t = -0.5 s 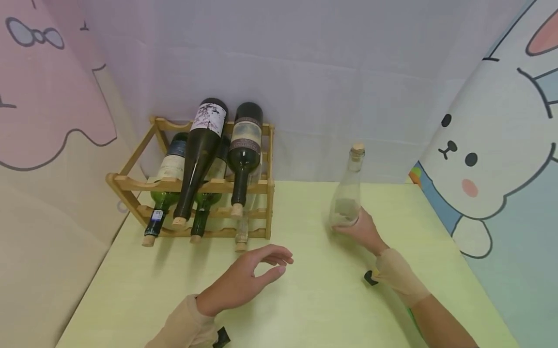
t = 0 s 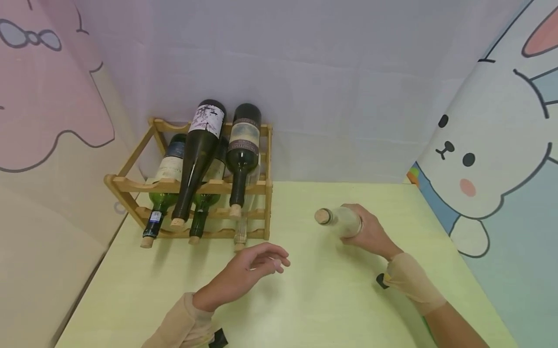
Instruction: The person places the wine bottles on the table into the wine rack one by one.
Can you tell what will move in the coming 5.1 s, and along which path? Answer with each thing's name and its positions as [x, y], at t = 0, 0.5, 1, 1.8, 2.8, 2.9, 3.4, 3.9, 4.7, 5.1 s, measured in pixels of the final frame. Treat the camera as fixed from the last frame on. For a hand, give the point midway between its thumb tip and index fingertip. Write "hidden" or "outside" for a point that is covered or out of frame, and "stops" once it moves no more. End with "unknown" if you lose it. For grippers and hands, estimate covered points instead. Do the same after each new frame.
clear glass wine bottle with white and gold label: [340, 220] [331, 239] [323, 256] [314, 259] [311, 254] [312, 256] [310, 238] [301, 218] [262, 167] [242, 155]
left hand: [283, 259] [284, 257] [298, 275] [301, 293] [287, 295] [286, 296] [278, 282] [273, 263] [246, 216] [229, 205]
right hand: [340, 224] [339, 231] [333, 238] [332, 238] [348, 213] [353, 205] [356, 195] [347, 192] [329, 189] [310, 181]

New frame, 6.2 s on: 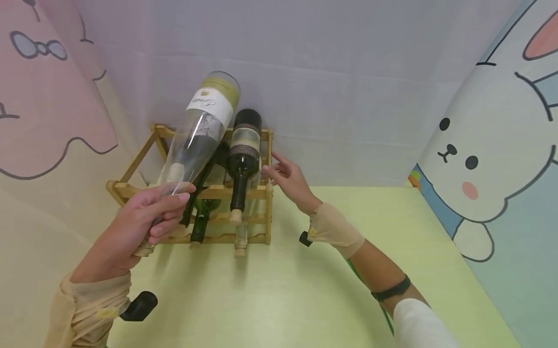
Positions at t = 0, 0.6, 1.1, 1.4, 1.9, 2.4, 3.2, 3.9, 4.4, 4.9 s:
clear glass wine bottle with white and gold label: [194, 145] [167, 152] [149, 161] [147, 169] [144, 177] [146, 175] [152, 166] [152, 167] [150, 167] hidden
left hand: [190, 196] [165, 201] [147, 211] [144, 215] [140, 225] [143, 221] [151, 201] stops

